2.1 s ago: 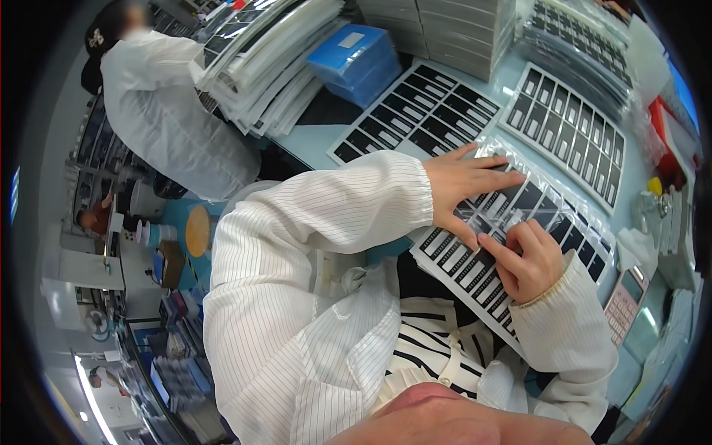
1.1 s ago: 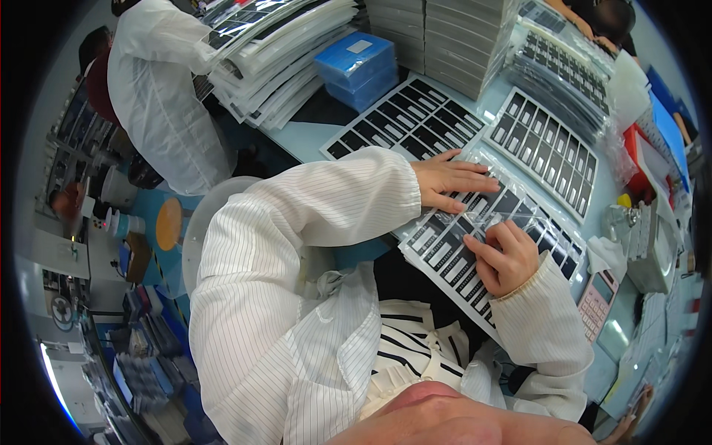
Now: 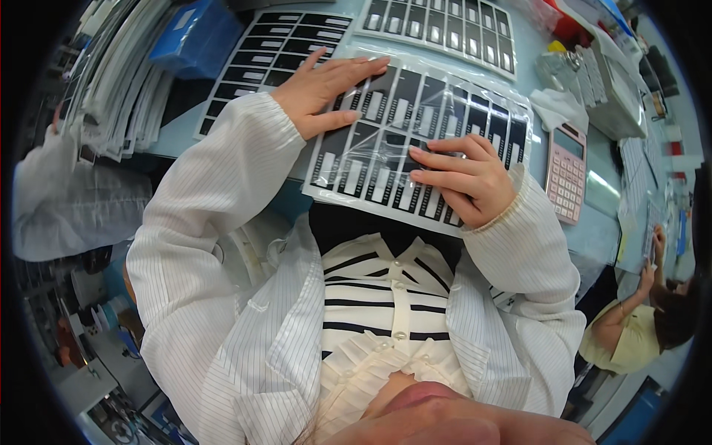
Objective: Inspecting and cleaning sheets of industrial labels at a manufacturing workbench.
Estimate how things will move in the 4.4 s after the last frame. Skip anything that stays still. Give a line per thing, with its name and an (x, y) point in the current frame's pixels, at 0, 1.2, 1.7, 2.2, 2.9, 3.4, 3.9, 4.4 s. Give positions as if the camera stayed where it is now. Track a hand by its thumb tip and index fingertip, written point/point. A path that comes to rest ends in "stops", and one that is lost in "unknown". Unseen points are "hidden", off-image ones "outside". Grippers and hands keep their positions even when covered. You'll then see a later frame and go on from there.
clear plastic protective film: (425, 139) (460, 163) (447, 160) (466, 156) (454, 187) (459, 240) (486, 284) (520, 324)
left hand: (355, 117)/(381, 70) (366, 145)/(384, 74) (403, 117)/(460, 68) (439, 103)/(487, 76) (452, 106)/(487, 98) (452, 104)/(478, 103) (451, 105)/(479, 102) (450, 109)/(480, 102)
right hand: (443, 183)/(421, 174) (533, 207)/(515, 210) (505, 185)/(506, 139) (511, 187)/(532, 142) (506, 235)/(503, 227) (523, 293)/(520, 286) (542, 325)/(538, 321) (556, 360)/(553, 358)

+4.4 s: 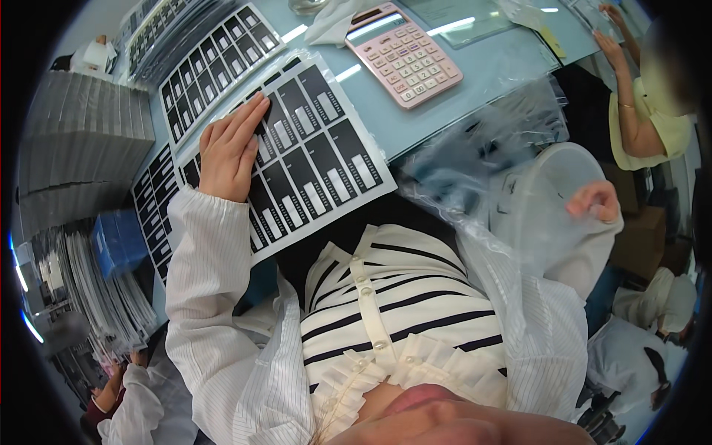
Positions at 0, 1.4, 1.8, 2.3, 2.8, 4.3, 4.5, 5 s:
clear plastic protective film: (523, 211) (518, 112) (529, 111) (524, 104) (521, 122) stops
left hand: (250, 137)/(264, 103) (319, 124)/(321, 72) (324, 128)/(322, 65) (321, 123)/(327, 62) (329, 116)/(312, 64) (180, 280)/(175, 290) (190, 279)/(185, 288) (190, 278)/(186, 286)
right hand: (592, 213)/(585, 214) (540, 96)/(537, 84) (531, 90)/(563, 98) (511, 78)/(535, 64) (545, 96)/(565, 84) (366, 138)/(355, 118) (367, 138)/(356, 117) (359, 136)/(346, 118)

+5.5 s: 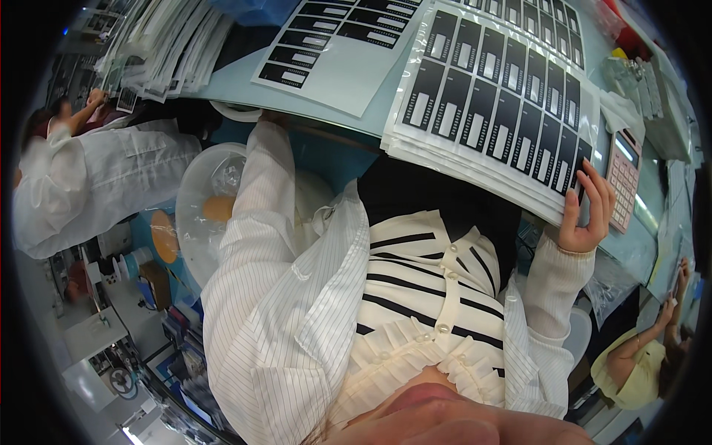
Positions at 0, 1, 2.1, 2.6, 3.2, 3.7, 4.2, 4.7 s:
sheet of fifteen black labels: (501, 91) (501, 91) (515, 113) (527, 112) (517, 110) (515, 111) (522, 112) (523, 110)
left hand: (273, 96)/(261, 97) (388, 70)/(376, 77) (421, 68)/(400, 79) (412, 70)/(395, 86) (413, 81)/(397, 94) (410, 78)/(396, 91) (408, 74)/(391, 90) (407, 73)/(391, 90)
right hand: (574, 190)/(583, 173) (586, 225)/(599, 201) (599, 181)/(600, 188) (630, 187)/(623, 196) (632, 191)/(624, 200) stops

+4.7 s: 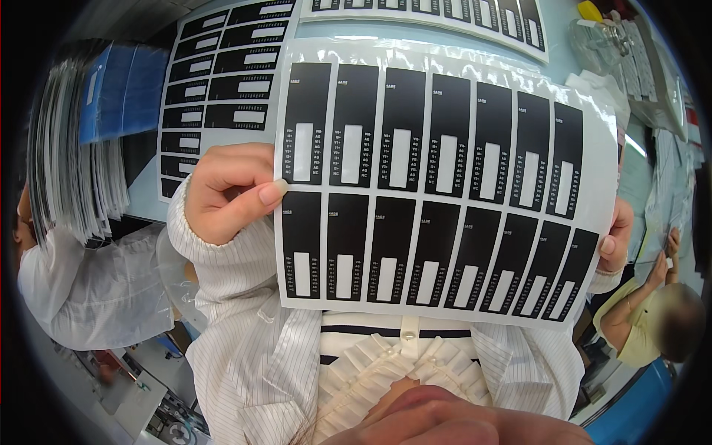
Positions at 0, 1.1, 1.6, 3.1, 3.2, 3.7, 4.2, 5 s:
sheet of fifteen black labels: (443, 197) (440, 198) (438, 199) (449, 196) (448, 195) (454, 183) (445, 161) (459, 156)
left hand: (277, 193)/(272, 208) (269, 192)/(271, 205) (264, 192)/(267, 202) (254, 192)/(251, 200) (254, 192)/(251, 201) (242, 168)/(252, 180) (223, 144)/(245, 143) (238, 135)/(256, 147)
right hand: (604, 243)/(597, 235) (603, 248)/(600, 234) (601, 244)/(595, 236) (589, 248)/(586, 242) (589, 247)/(585, 242) (585, 213)/(579, 219) (580, 197)/(574, 210) (588, 191)/(582, 206)

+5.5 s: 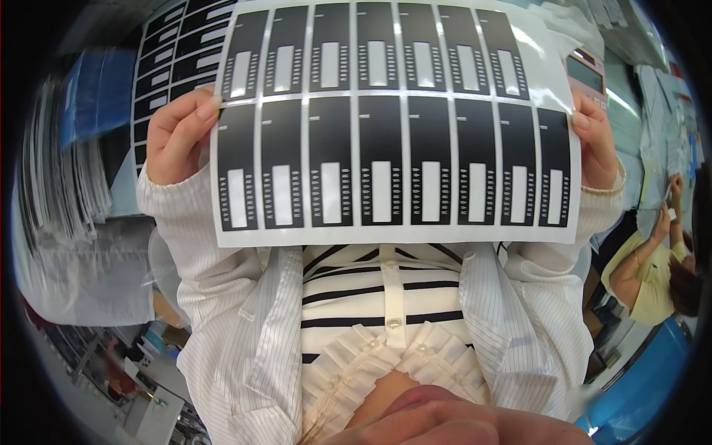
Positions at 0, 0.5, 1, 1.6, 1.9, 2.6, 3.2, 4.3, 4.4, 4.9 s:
sheet of fifteen black labels: (397, 95) (381, 91) (370, 87) (375, 94) (383, 90) (391, 92) (395, 90) (366, 76) (367, 81) (378, 103)
white wiping cloth: (573, 26) (573, 26) (573, 26) (573, 26) (573, 26) (566, 32) (599, 18) (600, 43) (557, 81) (359, 181)
left hand: (203, 109)/(219, 124) (210, 104)/(228, 122) (212, 107)/(238, 111) (224, 111)/(237, 136) (235, 111)/(228, 133) (239, 112)/(232, 133) (241, 113)/(232, 134) (247, 96)/(252, 100) (252, 80)/(254, 100) (245, 69)/(246, 87)
right hand: (573, 112)/(561, 121) (576, 108)/(568, 119) (586, 111)/(551, 92) (577, 106)/(563, 106) (568, 102)/(566, 113) (598, 35)/(597, 25) unknown

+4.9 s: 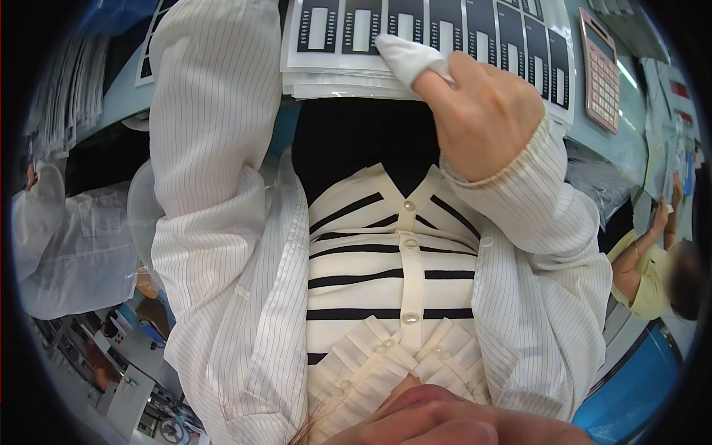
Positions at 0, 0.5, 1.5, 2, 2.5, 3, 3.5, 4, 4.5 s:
sheet of fifteen black labels: (432, 11) outside (437, 0) outside outside outside outside stops
white wiping cloth: (414, 60) (433, 60) (402, 47) (491, 65) (479, 67) (371, 56) (640, 57) outside (589, 4)
left hand: outside outside outside outside outside outside outside/(284, 5) outside/(273, 2) (179, 63)/(167, 57)
right hand: (452, 83)/(429, 62) (468, 77)/(435, 58) (428, 70)/(428, 55) (503, 80)/(501, 74) (497, 94)/(494, 88) (409, 80)/(415, 71) (635, 78)/(628, 46) outside (598, 17)/(603, 15)

